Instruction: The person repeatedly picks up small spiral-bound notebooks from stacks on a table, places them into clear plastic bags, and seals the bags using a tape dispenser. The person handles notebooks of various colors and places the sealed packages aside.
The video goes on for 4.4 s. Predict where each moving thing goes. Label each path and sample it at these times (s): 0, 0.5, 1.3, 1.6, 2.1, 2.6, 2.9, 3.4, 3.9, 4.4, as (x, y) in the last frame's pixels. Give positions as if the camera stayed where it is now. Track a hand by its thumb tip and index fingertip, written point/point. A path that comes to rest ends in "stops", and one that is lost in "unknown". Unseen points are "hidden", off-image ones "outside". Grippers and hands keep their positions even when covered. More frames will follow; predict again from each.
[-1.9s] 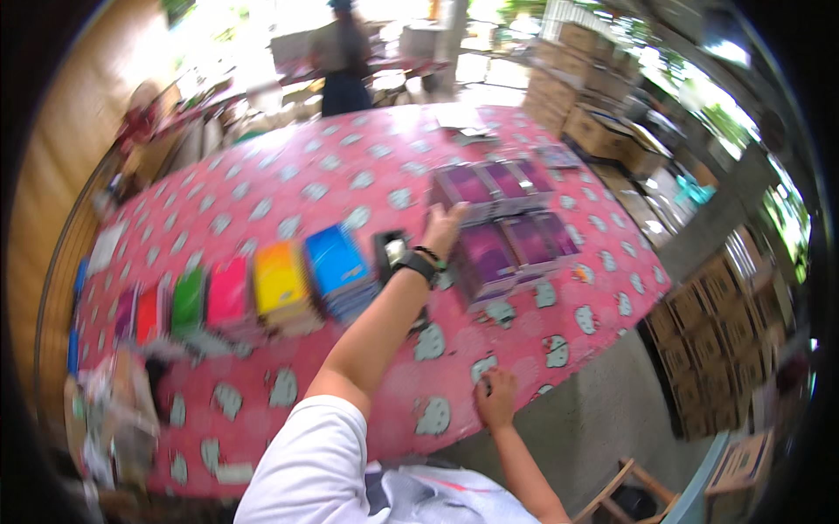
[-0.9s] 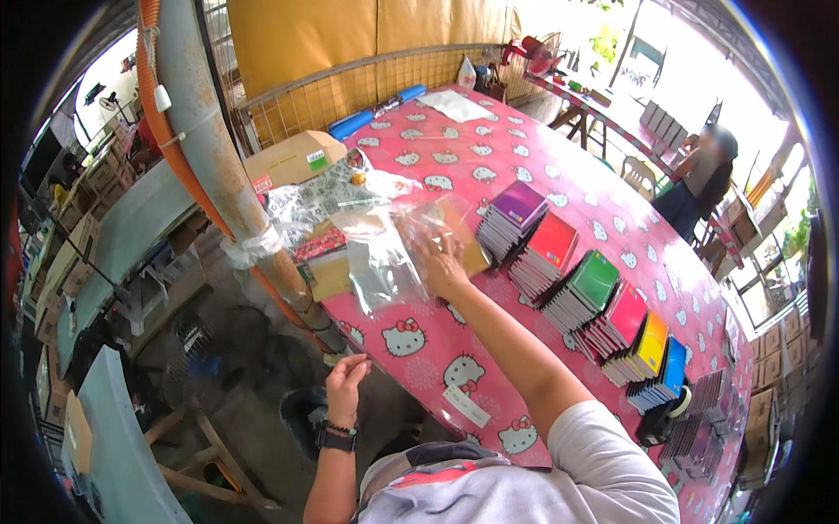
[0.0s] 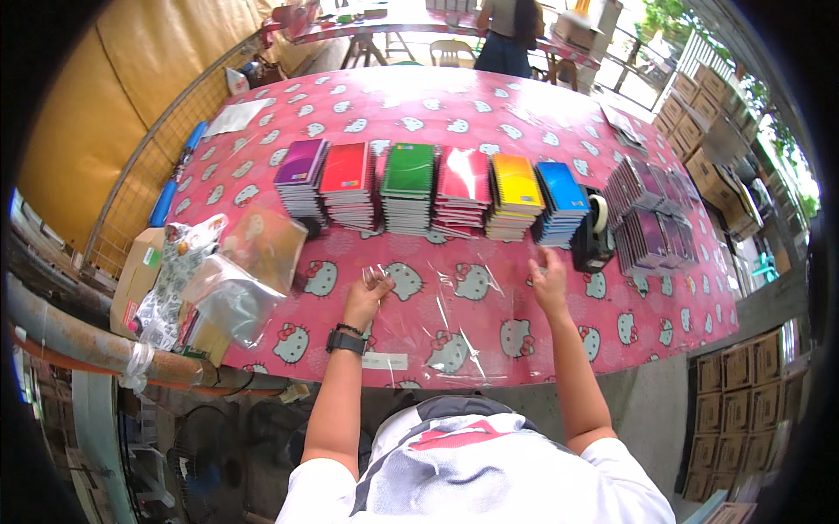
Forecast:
clear plastic wrapping sheet: (452, 308) (455, 314) (398, 319) stops
purple spiral notebook: (299, 161) (299, 161) (308, 154) (313, 157) (315, 155) (293, 271) (417, 315) (420, 314) hidden hidden
red spiral notebook: (345, 166) (345, 166) (345, 166) (345, 166) (345, 166) (345, 166) (349, 175) (338, 185) (418, 319) (419, 319)
left hand: (390, 281)/(387, 284) (440, 308)/(427, 274) (322, 300)/(317, 285) (293, 308)/(291, 296) (290, 294)/(285, 280) (295, 281)/(282, 257) (415, 313)/(405, 301) (407, 301)/(404, 305) (405, 310)/(406, 299) (404, 304)/(403, 298)
right hand: (522, 259)/(521, 254) (452, 323)/(464, 288) (300, 196)/(288, 177) (297, 189)/(293, 173) (294, 185)/(290, 174) (290, 234)/(277, 203) (366, 200)/(364, 192) (353, 204)/(349, 196) (417, 266)/(418, 257) (387, 194)/(384, 186)

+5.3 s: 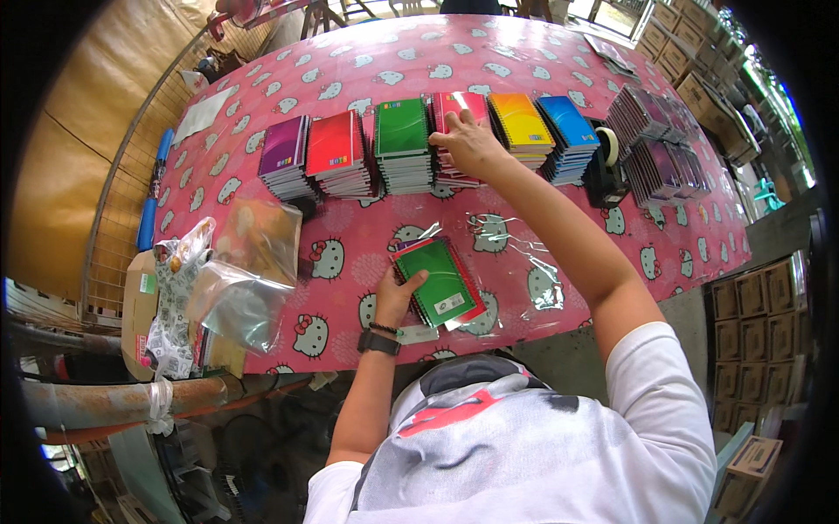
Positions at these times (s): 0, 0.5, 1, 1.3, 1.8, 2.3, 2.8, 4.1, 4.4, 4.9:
clear plastic wrapping sheet: (488, 278) (488, 278) (488, 278) (488, 278) (488, 278) (488, 278) (488, 278) (488, 278) (488, 278) (521, 265)
green spiral notebook: (435, 280) (439, 279) (466, 264) (468, 258) hidden hidden hidden hidden hidden hidden
pink spiral notebook: (461, 118) (450, 167) (440, 277) (445, 278) (407, 261) (404, 264) (410, 255) hidden hidden hidden
yellow spiral notebook: (520, 119) (520, 119) (521, 122) (501, 196) (448, 282) (446, 286) (443, 286) hidden hidden hidden
blue spiral notebook: (568, 122) (568, 122) (568, 122) (568, 122) (568, 122) (565, 139) (460, 249) (466, 283) (469, 268) (473, 262)
left hand: (424, 271)/(414, 263) (399, 265)/(412, 262) (427, 269)/(412, 257) (424, 271)/(410, 259) (438, 280)/(389, 255) (435, 283)/(386, 261) (452, 282)/(413, 245) (470, 306)/(443, 267) (475, 294)/(448, 258) (471, 252)/(455, 255)
right hand: (445, 158)/(429, 139) (495, 171)/(501, 171) (532, 146)/(529, 137) (531, 170)/(527, 164) (434, 248)/(440, 224) (586, 148)/(587, 136) (465, 284)/(480, 232) (473, 303)/(471, 255) (478, 296)/(475, 248) (531, 255)/(536, 245)

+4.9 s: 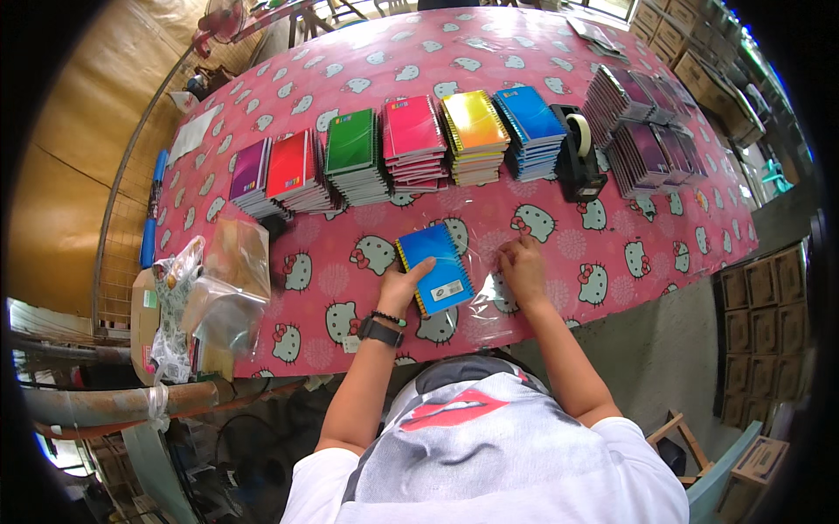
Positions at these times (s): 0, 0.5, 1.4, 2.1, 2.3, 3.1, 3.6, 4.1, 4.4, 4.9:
clear plastic wrapping sheet: (472, 272) (470, 274) (450, 277) (438, 269) (428, 269) (419, 273) (425, 285) (431, 278) (428, 283) (405, 282)
blue spiral notebook: (435, 267) (426, 264) (421, 266) (425, 269) (421, 269) stops
left hand: (431, 258)/(421, 261) (420, 252)/(409, 259) (442, 290)/(382, 262) (427, 291)/(388, 260) (425, 293)/(388, 260) (407, 278)/(383, 262) (407, 278)/(388, 262) (393, 278)/(393, 263) (395, 278)/(389, 264) (360, 295)/(340, 283)
right hand: (502, 256)/(507, 246) (505, 256)/(506, 235) (468, 258)/(468, 258) (432, 233)/(435, 224) (410, 194)/(418, 188) (410, 245)/(422, 228) (466, 342)/(480, 337) (432, 279)/(439, 247) (431, 281)/(432, 241) (427, 281)/(416, 248)

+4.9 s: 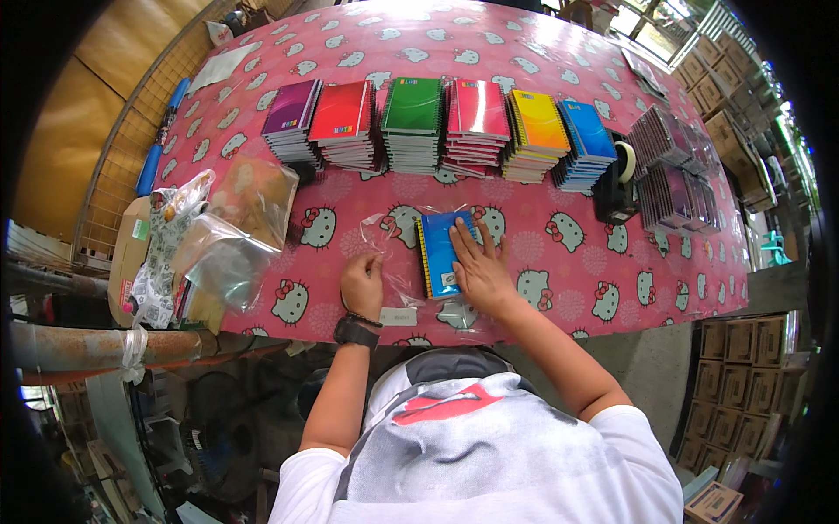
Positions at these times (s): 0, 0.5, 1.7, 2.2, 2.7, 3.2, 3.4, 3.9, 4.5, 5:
clear plastic wrapping sheet: (426, 262) (447, 258) (452, 264) (451, 259) (448, 263) (450, 261) (452, 261) (458, 260) (465, 239) (466, 241)
blue spiral notebook: (448, 253) (448, 247) (454, 258) (449, 256) (446, 255) (449, 255) (450, 254) (455, 252) (464, 241) (466, 253)
left hand: (379, 266)/(359, 249) (443, 290)/(449, 269) (439, 274)/(424, 232) (450, 279)/(438, 232) (448, 278)/(441, 228) (450, 277)/(443, 227) unknown
right hand: (456, 265)/(453, 229) (431, 255)/(442, 253) (468, 295)/(455, 235) (454, 301)/(443, 231) (516, 239)/(531, 192) (635, 205)/(643, 198) (604, 221)/(607, 217) (476, 264)/(497, 242) (472, 279)/(483, 213) (498, 230)/(500, 200)

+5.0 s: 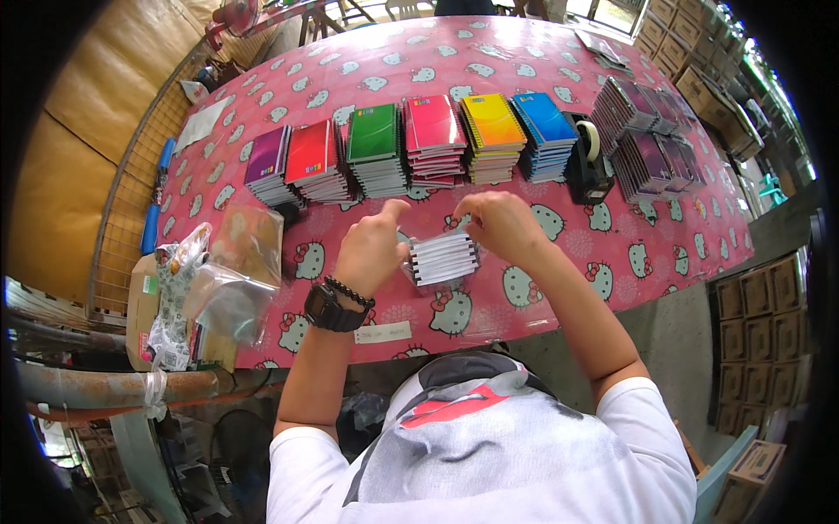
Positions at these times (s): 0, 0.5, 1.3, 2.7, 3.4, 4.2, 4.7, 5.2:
left hand: (400, 243)/(396, 201) (434, 278)/(435, 247) (413, 304)/(449, 270) (417, 316)/(448, 269) (451, 285)/(427, 236) (432, 268)/(411, 239) (456, 304)/(441, 266) (460, 307)/(444, 262)
right hand: (468, 233)/(464, 203) (512, 254)/(489, 241) (484, 302)/(445, 282) (445, 261)/(470, 245) (460, 232)/(458, 228) (441, 278)/(445, 253) (463, 224)/(460, 213) (599, 168)/(603, 173)

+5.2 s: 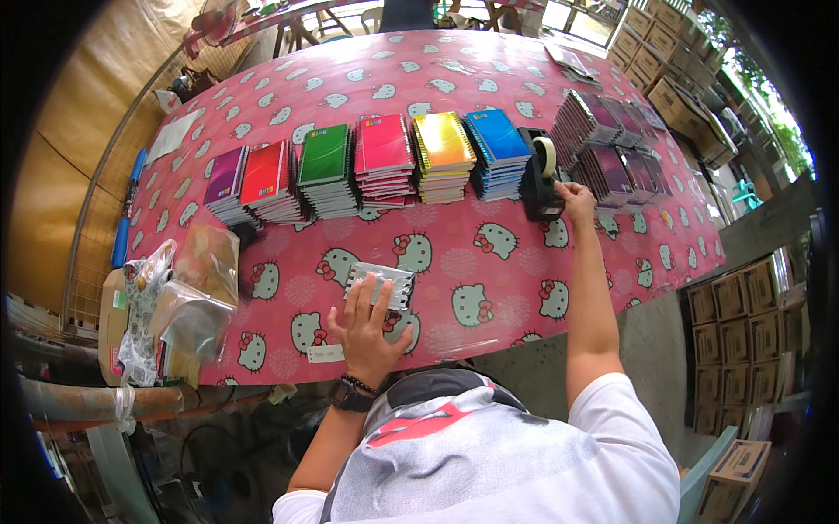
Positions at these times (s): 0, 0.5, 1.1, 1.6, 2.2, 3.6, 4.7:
clear plastic wrapping sheet: (380, 284) (384, 286) (392, 281) (465, 255) (447, 264) (446, 277) (450, 273)
blue spiral notebook: (380, 286) (382, 288) (388, 284) (433, 263) (447, 279) stops
left hand: (408, 328)/(389, 285) (407, 330)/(390, 283) (401, 329)/(376, 269) (428, 308)/(379, 231) (428, 238)/(436, 203) (405, 335)/(430, 293) (417, 325)/(452, 286)
right hand: (557, 183)/(562, 188) (447, 232)/(451, 238) (400, 263)/(409, 262) (448, 313)/(449, 273) (483, 238)/(488, 228) (484, 333)/(442, 309) (559, 201)/(560, 204)

